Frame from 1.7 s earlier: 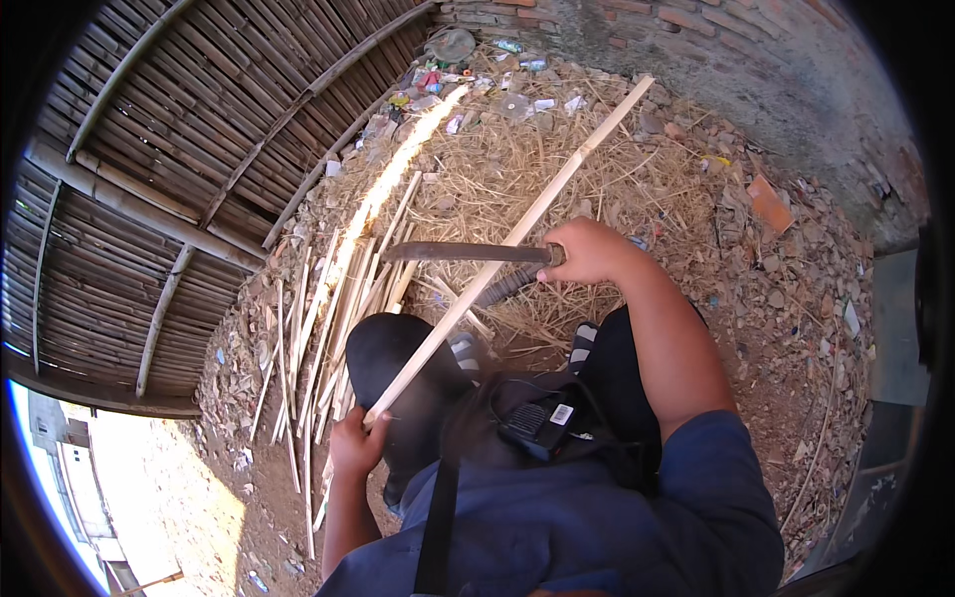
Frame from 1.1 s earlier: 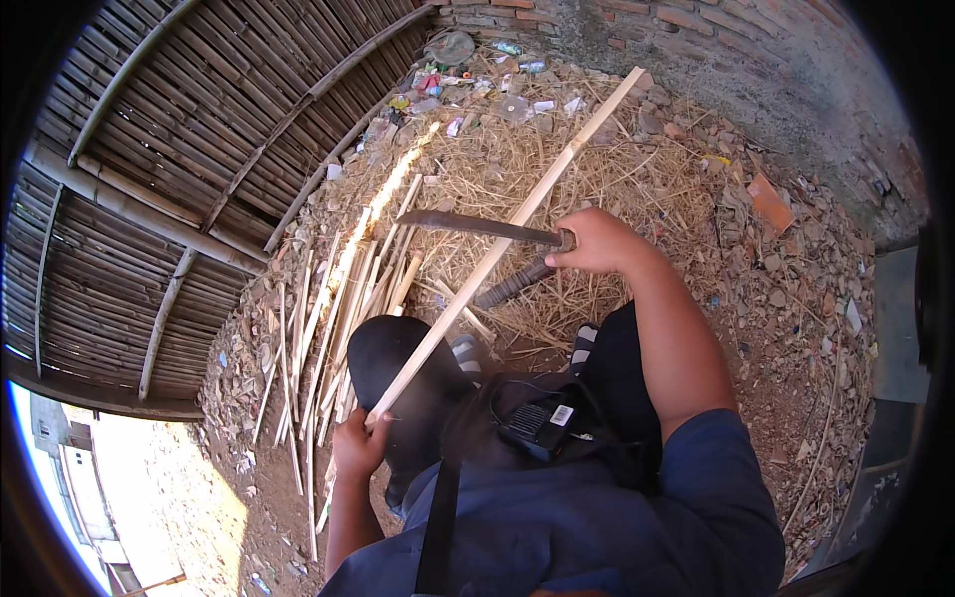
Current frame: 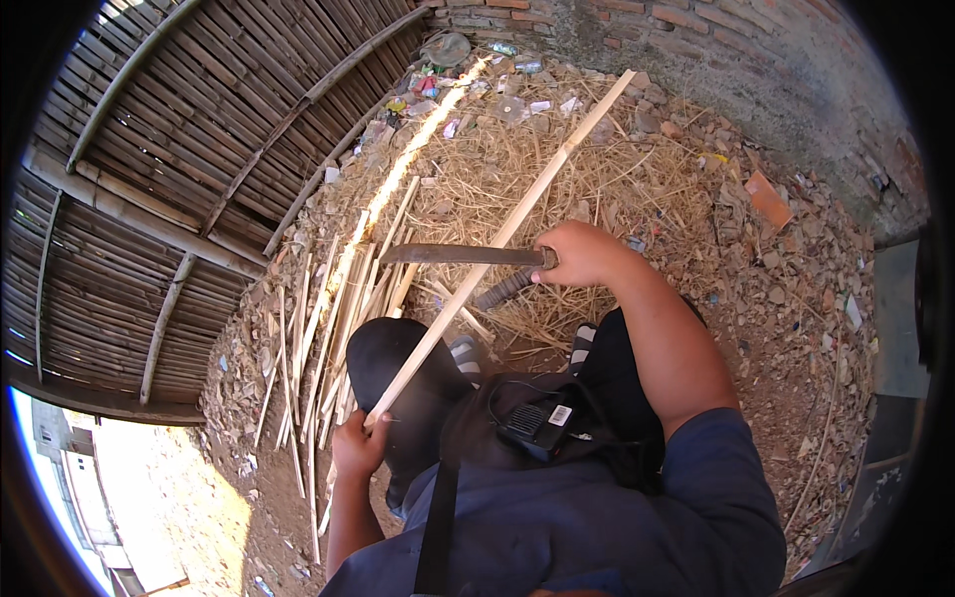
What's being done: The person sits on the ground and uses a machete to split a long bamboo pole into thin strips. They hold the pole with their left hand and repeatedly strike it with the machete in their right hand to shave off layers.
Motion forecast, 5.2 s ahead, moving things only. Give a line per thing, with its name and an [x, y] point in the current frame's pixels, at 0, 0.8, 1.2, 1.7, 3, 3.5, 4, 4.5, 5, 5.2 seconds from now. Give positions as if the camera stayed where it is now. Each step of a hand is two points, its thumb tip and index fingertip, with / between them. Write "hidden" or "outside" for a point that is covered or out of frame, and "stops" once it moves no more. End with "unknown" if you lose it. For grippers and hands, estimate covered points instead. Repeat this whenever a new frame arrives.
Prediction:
machete with dark blade: [479, 255] [487, 241] [502, 210] [499, 216] [494, 231] [479, 257] [509, 202] [490, 236] [498, 221] [498, 220]
right hand: [538, 282]/[546, 262] [544, 273]/[554, 253] [552, 255]/[567, 238] [548, 259]/[562, 240] [550, 266]/[560, 246] [539, 282]/[548, 261] [553, 250]/[567, 234] [546, 270]/[555, 250] [550, 262]/[564, 244] [550, 262]/[564, 243]

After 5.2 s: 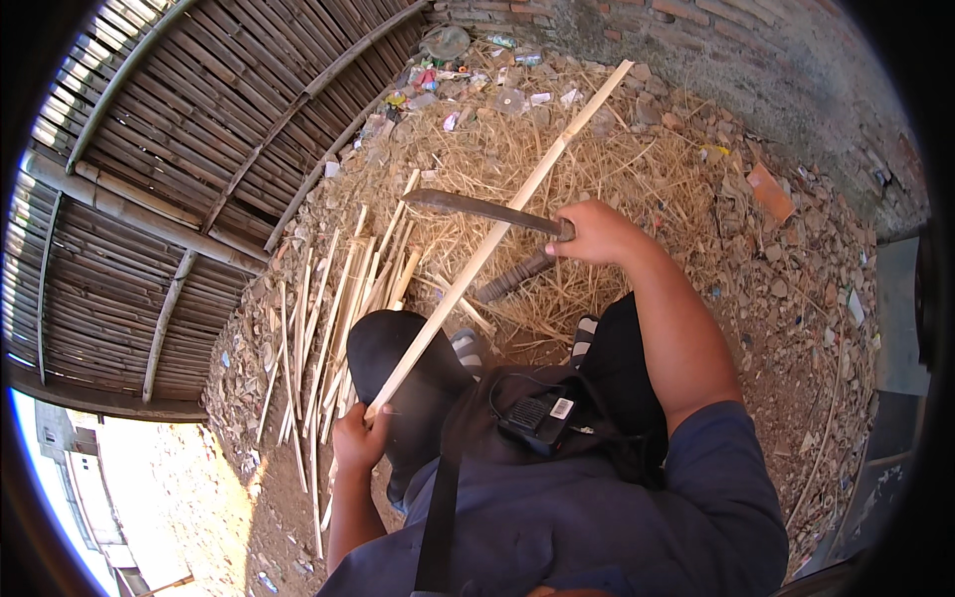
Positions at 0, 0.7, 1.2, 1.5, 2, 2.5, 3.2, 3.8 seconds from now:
machete with dark blade: [498, 212] [496, 210] [496, 211] [494, 210] [492, 212] [488, 231] [485, 249] [480, 255]
right hand: [550, 254]/[565, 235] [548, 254]/[559, 232] [548, 254]/[559, 235] [547, 255]/[559, 235] [545, 252]/[556, 234] [548, 263]/[555, 240] [547, 273]/[553, 250] [541, 276]/[548, 256]

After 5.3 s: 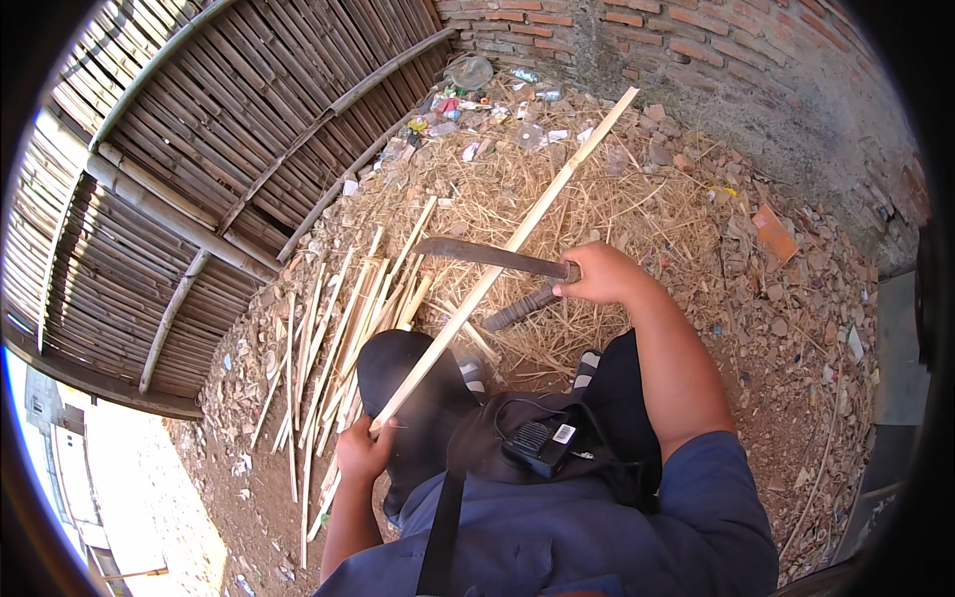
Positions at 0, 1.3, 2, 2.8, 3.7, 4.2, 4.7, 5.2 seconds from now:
machete with dark blade: [506, 258] [524, 231] [535, 219] [508, 258] [510, 263] [507, 263] [506, 261] [494, 282]
right hand: [557, 294]/[566, 276] [571, 277]/[581, 263] [575, 271]/[587, 256] [562, 294]/[567, 277] [562, 295]/[571, 279] [562, 297]/[566, 276] [560, 296]/[569, 278] [554, 312]/[559, 287]

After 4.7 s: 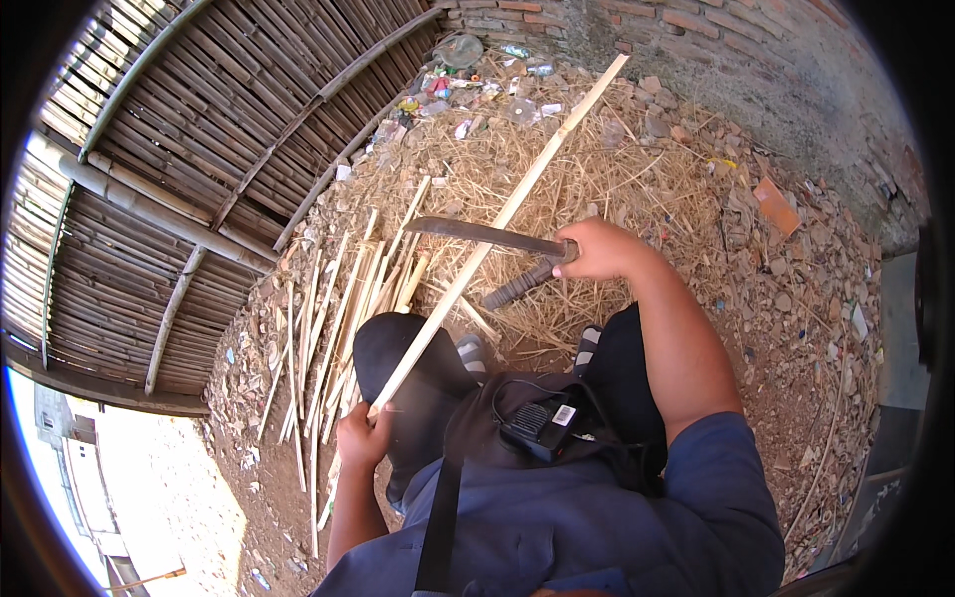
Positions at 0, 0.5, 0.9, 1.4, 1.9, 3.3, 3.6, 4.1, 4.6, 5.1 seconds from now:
machete with dark blade: [500, 237] [489, 259] [497, 233] [516, 210] [508, 230] [512, 213] [512, 214] stops

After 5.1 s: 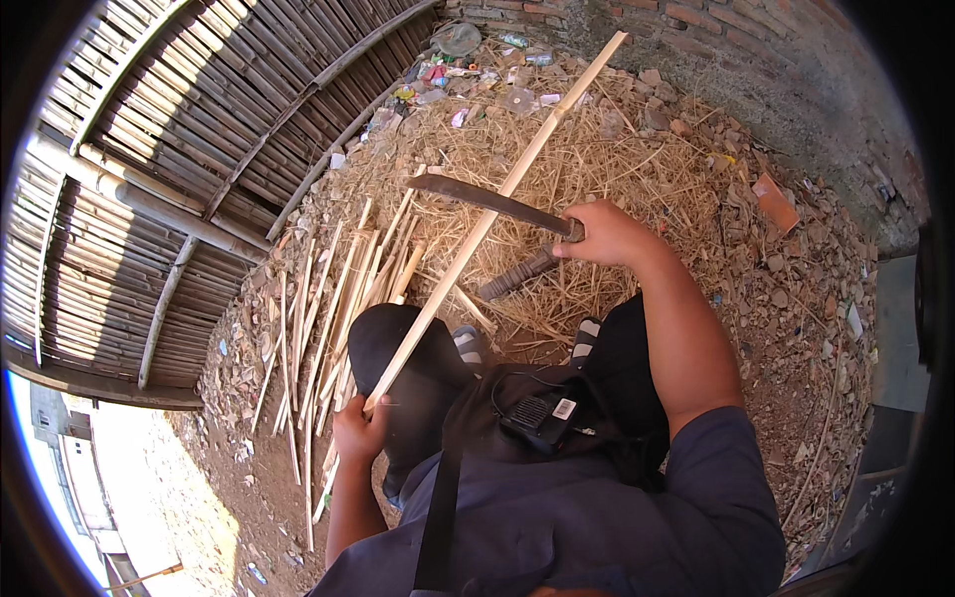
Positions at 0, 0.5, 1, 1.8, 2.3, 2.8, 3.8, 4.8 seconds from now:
machete with dark blade: [504, 206] [502, 225] [524, 195] [492, 245] [514, 201] [522, 192] [504, 214] [502, 214]
right hand: [560, 255]/[567, 233] [562, 264]/[570, 243] [578, 246]/[587, 232] [555, 272]/[564, 256] [568, 248]/[577, 233] [573, 240]/[586, 227] [560, 257]/[570, 242] [562, 258]/[573, 244]

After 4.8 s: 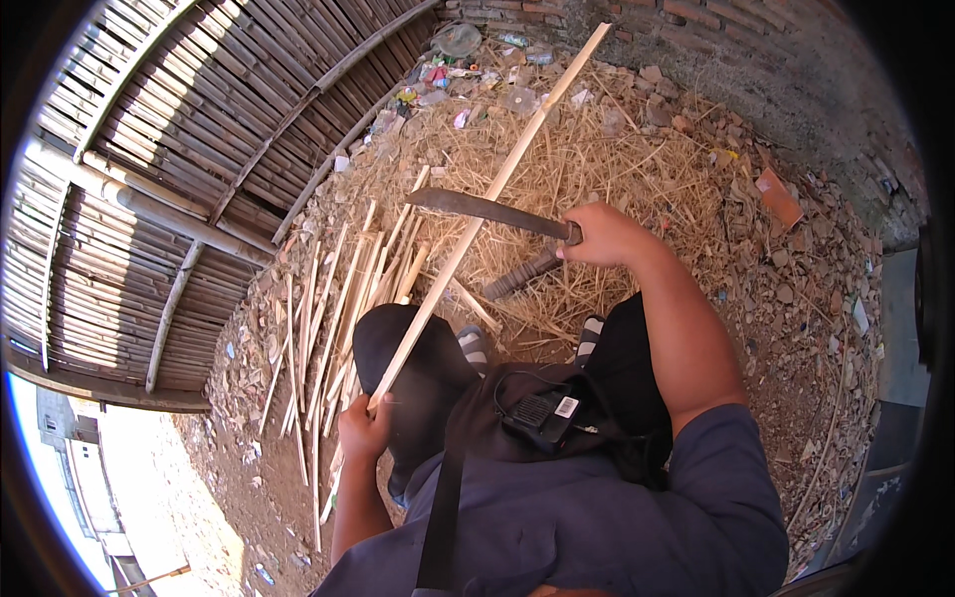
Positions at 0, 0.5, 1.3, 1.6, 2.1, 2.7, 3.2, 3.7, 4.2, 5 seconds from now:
machete with dark blade: [503, 213] [502, 215] [500, 213] [501, 212] [502, 214] [492, 242] [488, 253] [493, 235] [500, 214] [485, 251]
right hand: [563, 256]/[574, 242] [561, 256]/[572, 242] [561, 256]/[572, 241] [560, 256]/[570, 240] [560, 257]/[569, 240] [556, 270]/[562, 251] [554, 274]/[566, 258] [556, 266]/[566, 251] [560, 256]/[567, 241] [548, 273]/[555, 255]

